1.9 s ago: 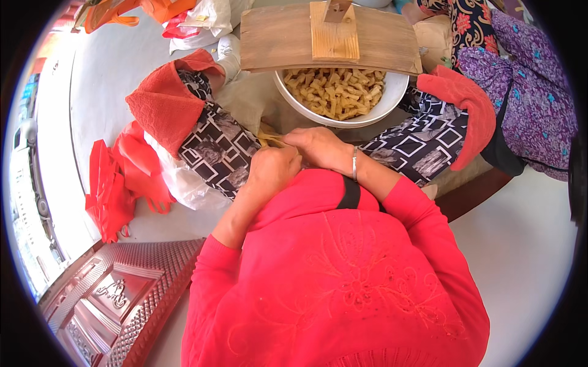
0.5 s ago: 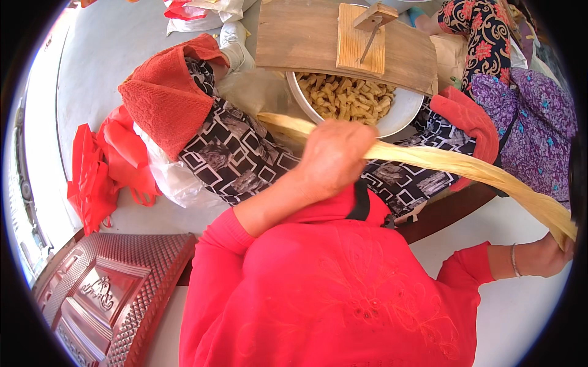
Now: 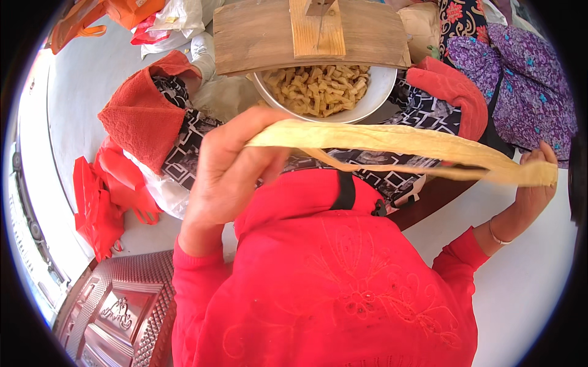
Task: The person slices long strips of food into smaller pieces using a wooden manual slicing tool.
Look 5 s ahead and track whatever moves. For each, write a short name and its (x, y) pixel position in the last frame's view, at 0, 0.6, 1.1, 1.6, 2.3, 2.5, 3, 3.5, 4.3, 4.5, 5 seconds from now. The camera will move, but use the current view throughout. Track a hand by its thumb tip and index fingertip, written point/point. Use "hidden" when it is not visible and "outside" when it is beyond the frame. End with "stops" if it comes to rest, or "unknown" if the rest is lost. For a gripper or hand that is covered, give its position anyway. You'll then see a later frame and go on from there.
long yellow tofu skin strip: (395, 139) (297, 173) (317, 163) (352, 126) (355, 75) (354, 69) (350, 90) (334, 93) (337, 92) (340, 86) (312, 38)
left hand: (292, 149)/(299, 134) (373, 322)/(367, 267) (269, 179)/(266, 172) (330, 135)/(341, 125) (349, 91)/(360, 82) (350, 88)/(358, 78) (346, 98)/(349, 81) (317, 93)/(318, 96) (322, 87)/(320, 87) (321, 80)/(321, 82) (296, 35)/(299, 35)
right hand: (541, 158)/(543, 142) (329, 195)/(303, 162) (365, 171)/(380, 165) (371, 131)/(377, 123) (349, 71)/(340, 58) (352, 65)/(348, 52) (346, 86)/(331, 88) (344, 89)/(347, 83) (344, 95)/(344, 77) (357, 93)/(354, 93) (342, 37)/(338, 41)

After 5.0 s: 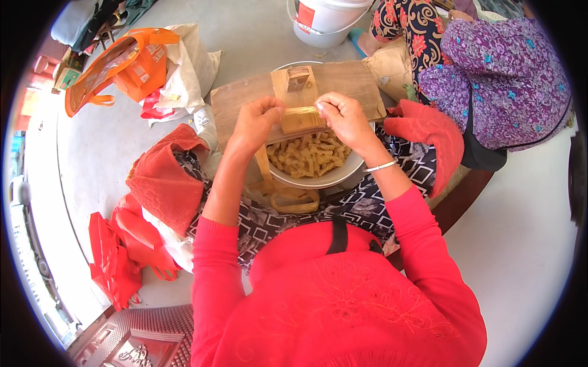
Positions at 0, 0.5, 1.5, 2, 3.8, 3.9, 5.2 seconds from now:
long yellow tofu skin strip: (296, 110) (302, 161) (322, 146) (317, 155) (300, 124) (302, 126) (314, 153)
left hand: (282, 110)/(285, 109) (299, 133)/(302, 133) (312, 155)/(310, 151) (316, 157)/(317, 144) (301, 127)/(299, 132) (302, 127)/(299, 134) (315, 158)/(314, 144)
right hand: (319, 105)/(318, 109) (305, 130)/(310, 127) (320, 144)/(324, 150) (316, 156)/(313, 156) (304, 125)/(305, 128) (305, 126)/(306, 129) (313, 157)/(308, 156)

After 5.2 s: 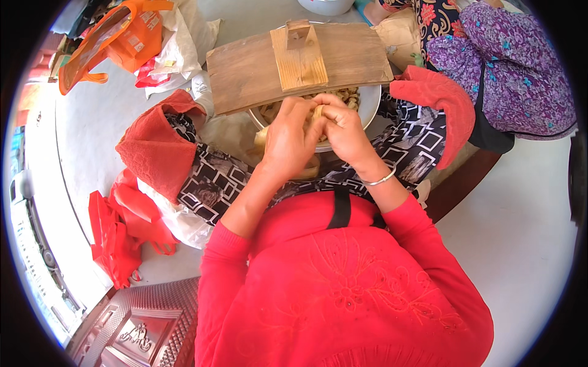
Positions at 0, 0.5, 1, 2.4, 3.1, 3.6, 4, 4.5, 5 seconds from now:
long yellow tofu skin strip: (315, 114) (304, 118) (306, 83) (316, 96) (320, 122) (314, 105) (314, 111) (307, 81) (282, 71)
left hand: (317, 118)/(315, 104) (293, 135)/(292, 135) (294, 86)/(297, 88) (310, 108)/(322, 108) (315, 130)/(315, 113) (304, 108)/(308, 116) (294, 121)/(291, 116) (295, 82)/(296, 91) (272, 70)/(268, 74)
right hand: (314, 119)/(309, 118) (329, 99)/(325, 80) (326, 75)/(320, 74) (315, 97)/(305, 85) (320, 118)/(308, 126) (319, 108)/(317, 104) (335, 85)/(329, 76) (321, 72)/(316, 73) (320, 70)/(322, 72)

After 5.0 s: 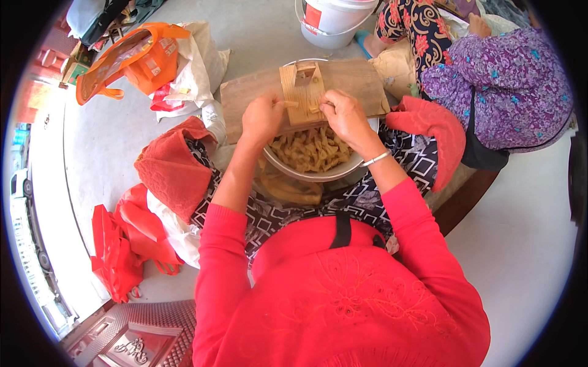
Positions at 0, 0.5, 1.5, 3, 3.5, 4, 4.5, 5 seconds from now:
long yellow tofu skin strip: (289, 105) (302, 141) (327, 157) (303, 103) (295, 120) (315, 174) (336, 130) (329, 153)
left hand: (280, 104)/(276, 107) (299, 130)/(296, 142) (317, 165)/(322, 147) (290, 100)/(294, 102) (297, 119)/(297, 122) (313, 142)/(309, 151) (337, 144)/(345, 132) (318, 158)/(318, 156)
right hand: (324, 104)/(325, 106) (303, 149)/(311, 153) (323, 154)/(313, 161) (321, 97)/(320, 100) (305, 120)/(305, 112) (312, 179)/(313, 185) (333, 130)/(329, 120) (324, 152)/(328, 159)

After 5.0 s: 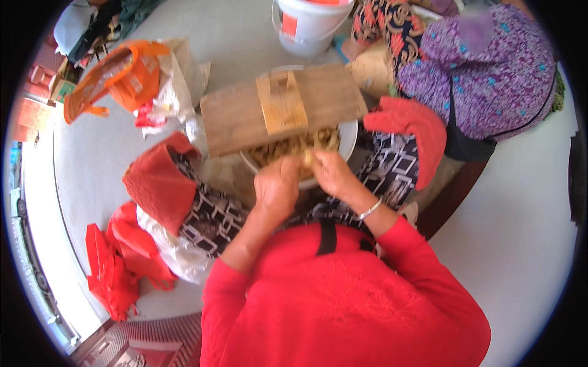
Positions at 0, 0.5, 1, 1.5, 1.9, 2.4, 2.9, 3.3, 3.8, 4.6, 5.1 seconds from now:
long yellow tofu skin strip: (308, 160) (306, 164) (302, 151) (288, 158) (299, 146) (293, 150) (281, 117) (278, 119) (283, 142) (299, 166) (318, 136)
left hand: (296, 166)/(296, 164) (293, 169)/(295, 161) (299, 159)/(296, 152) (282, 170)/(279, 172) (291, 158)/(288, 154) (295, 156)/(291, 157) (264, 120)/(268, 119) (265, 115)/(262, 115) (285, 136)/(290, 137) (301, 174)/(300, 178) (321, 155)/(324, 140)
right hand: (303, 160)/(307, 166) (301, 164)/(298, 170) (301, 157)/(299, 154) (313, 134)/(309, 126) (298, 150)/(293, 143) (297, 153)/(294, 151) (299, 110)/(301, 114) (295, 114)/(300, 117) (304, 158)/(304, 156) (295, 155)/(314, 159) (311, 138)/(304, 123)

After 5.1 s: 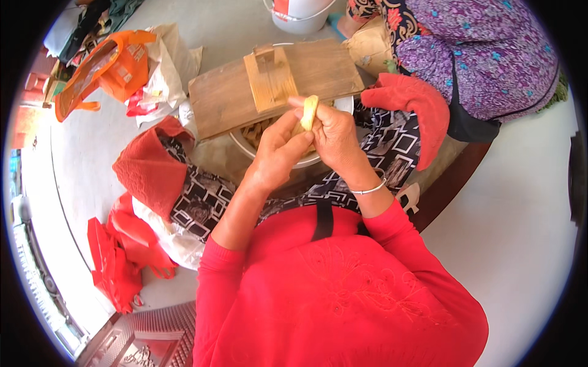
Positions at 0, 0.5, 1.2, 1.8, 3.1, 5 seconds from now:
long yellow tofu skin strip: (310, 112) (300, 134) (296, 132) (287, 127) (282, 130) (284, 137)
left hand: (313, 132)/(317, 115) (290, 145)/(291, 136) (287, 131)/(297, 142) (281, 132)/(280, 129) (277, 130)/(277, 144) (273, 151)/(280, 156)
right hand: (302, 113)/(294, 99) (296, 137)/(301, 145) (300, 129)/(298, 123) (292, 121)/(291, 125) (281, 117)/(296, 121) (293, 117)/(291, 115)

